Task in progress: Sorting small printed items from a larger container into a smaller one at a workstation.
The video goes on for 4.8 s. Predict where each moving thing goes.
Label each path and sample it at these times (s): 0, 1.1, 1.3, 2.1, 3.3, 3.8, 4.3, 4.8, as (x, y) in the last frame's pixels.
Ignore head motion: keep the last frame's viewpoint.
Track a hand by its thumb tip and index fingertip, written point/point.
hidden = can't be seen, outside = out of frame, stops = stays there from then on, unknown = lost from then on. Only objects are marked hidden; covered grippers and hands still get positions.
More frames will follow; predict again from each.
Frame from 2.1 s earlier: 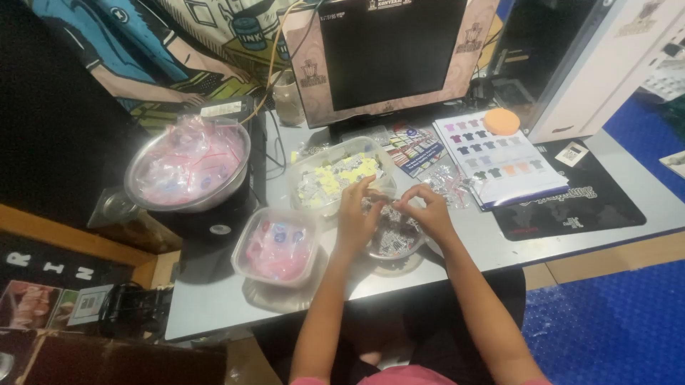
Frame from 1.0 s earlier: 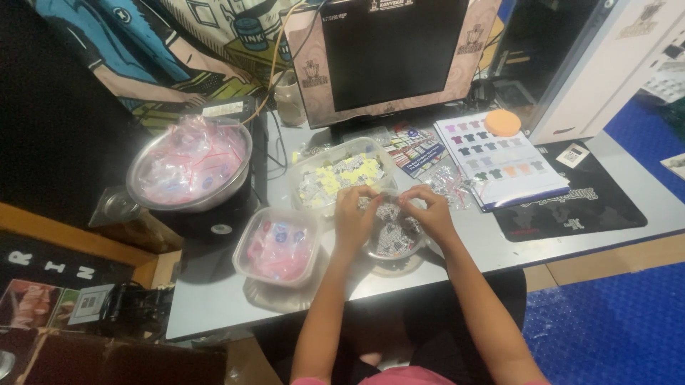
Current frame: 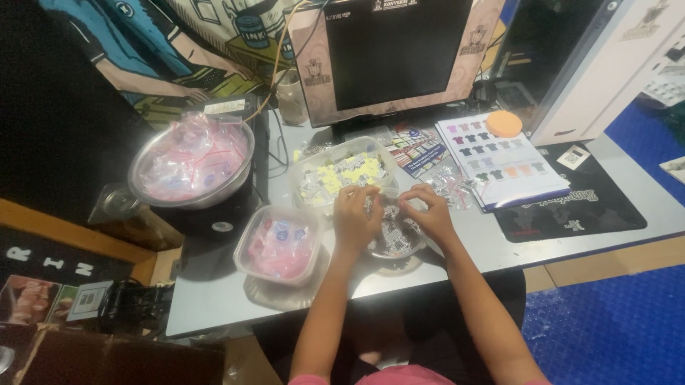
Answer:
left hand: (374, 199)/(376, 195) (382, 201)/(380, 196) (380, 200)/(379, 193) (402, 222)/(390, 188) (389, 203)/(374, 180) (395, 212)/(379, 184) (394, 211)/(382, 188) (401, 214)/(391, 195)
right hand: (399, 205)/(400, 201) (392, 207)/(392, 201) (394, 206)/(393, 202) (396, 205)/(398, 197) (403, 197)/(404, 195) (410, 190)/(413, 190) (398, 204)/(400, 197) (398, 210)/(400, 207)

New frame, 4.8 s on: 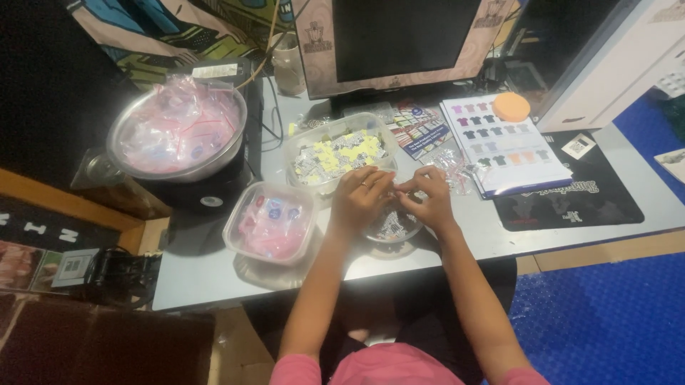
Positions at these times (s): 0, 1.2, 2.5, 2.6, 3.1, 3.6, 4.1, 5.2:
left hand: (401, 197)/(392, 176) (398, 193)/(386, 162) (378, 179)/(374, 164) (379, 180)/(375, 165) (378, 179)/(374, 173) (403, 204)/(400, 177) (397, 191)/(383, 165) (393, 193)/(383, 172)
right hand: (397, 191)/(400, 189) (401, 183)/(399, 181) (400, 180)/(401, 175) (402, 179)/(403, 174) (396, 186)/(395, 179) (398, 188)/(398, 181) (411, 173)/(408, 164) (402, 178)/(406, 173)

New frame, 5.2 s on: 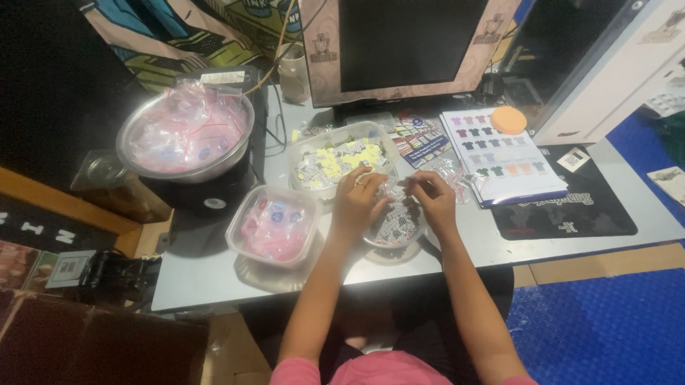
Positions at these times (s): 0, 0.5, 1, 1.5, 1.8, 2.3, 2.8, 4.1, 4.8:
left hand: (395, 200)/(386, 178) (403, 209)/(394, 184) (404, 209)/(395, 187) (404, 213)/(395, 190) (406, 212)/(398, 189) (386, 190)/(392, 172) (389, 188)/(385, 165) (392, 190)/(388, 169) (382, 182)/(381, 175)
right hand: (405, 184)/(409, 179) (399, 191)/(407, 191) (396, 196)/(404, 183) (397, 200)/(399, 197) (394, 199)/(394, 191) (395, 193)/(401, 188) (396, 192)/(403, 188) (398, 194)/(399, 189) (401, 189)/(402, 184)

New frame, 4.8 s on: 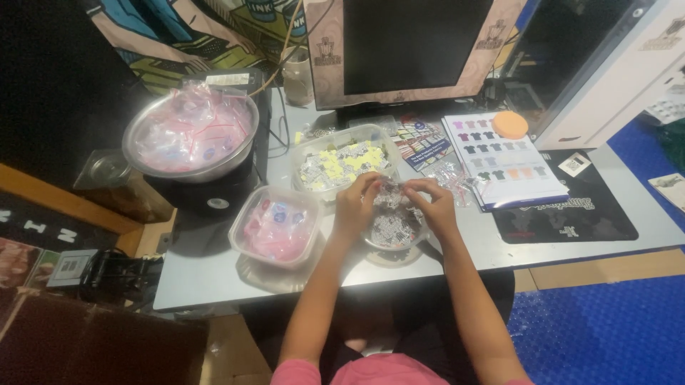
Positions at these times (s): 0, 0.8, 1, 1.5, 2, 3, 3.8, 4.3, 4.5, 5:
left hand: (384, 184)/(383, 177) (386, 184)/(385, 181) (388, 184)/(389, 180) (385, 184)/(382, 163) (400, 199)/(389, 173) (392, 194)/(378, 171) (398, 208)/(391, 182) (406, 209)/(397, 183) stops
right hand: (402, 191)/(403, 187) (401, 190)/(400, 188) (402, 192)/(402, 188) (405, 189)/(408, 186) (412, 184)/(404, 182) (403, 187)/(406, 182) (407, 190)/(410, 173) (401, 195)/(409, 194) stops

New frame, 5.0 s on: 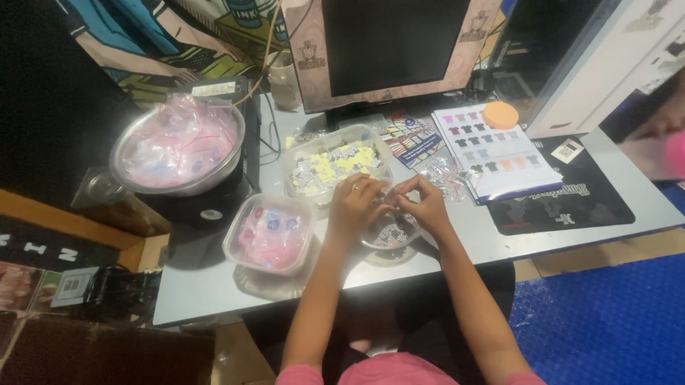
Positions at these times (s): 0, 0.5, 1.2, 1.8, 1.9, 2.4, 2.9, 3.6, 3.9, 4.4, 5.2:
left hand: (399, 210)/(389, 185) (383, 195)/(375, 168) (387, 195)/(378, 171) (384, 196)/(375, 177) (386, 196)/(376, 177) (385, 197)/(378, 176) (376, 187)/(371, 174) (380, 190)/(375, 179) (382, 190)/(379, 182) (377, 189)/(375, 182) (393, 203)/(385, 183)

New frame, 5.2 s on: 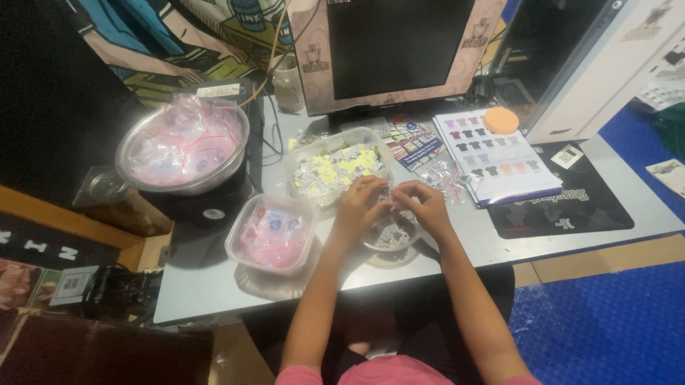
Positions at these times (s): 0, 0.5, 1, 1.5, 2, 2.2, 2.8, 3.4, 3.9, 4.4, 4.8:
small clear zip bag of printed labels: (386, 198) (386, 200) (384, 199) (387, 197) (389, 198) (390, 198) (427, 177) (460, 178) (449, 185) stops
left hand: (395, 203)/(388, 184) (387, 196)/(385, 180) (382, 191)/(378, 177) (384, 191)/(378, 184) (383, 191)/(378, 190) (385, 192)/(379, 192) (382, 188)/(375, 175) (377, 185)/(373, 179) (386, 206)/(378, 201) (380, 207)/(378, 205) (373, 212)/(366, 211)
right hand: (390, 195)/(391, 192) (387, 199)/(388, 193) (387, 199)/(393, 188) (396, 191)/(397, 187) (396, 192)/(397, 190) (396, 191)/(397, 190) (422, 175)/(427, 165) (448, 171)/(472, 161) (391, 201)/(388, 193) (385, 209)/(388, 205) (377, 211)/(378, 211)

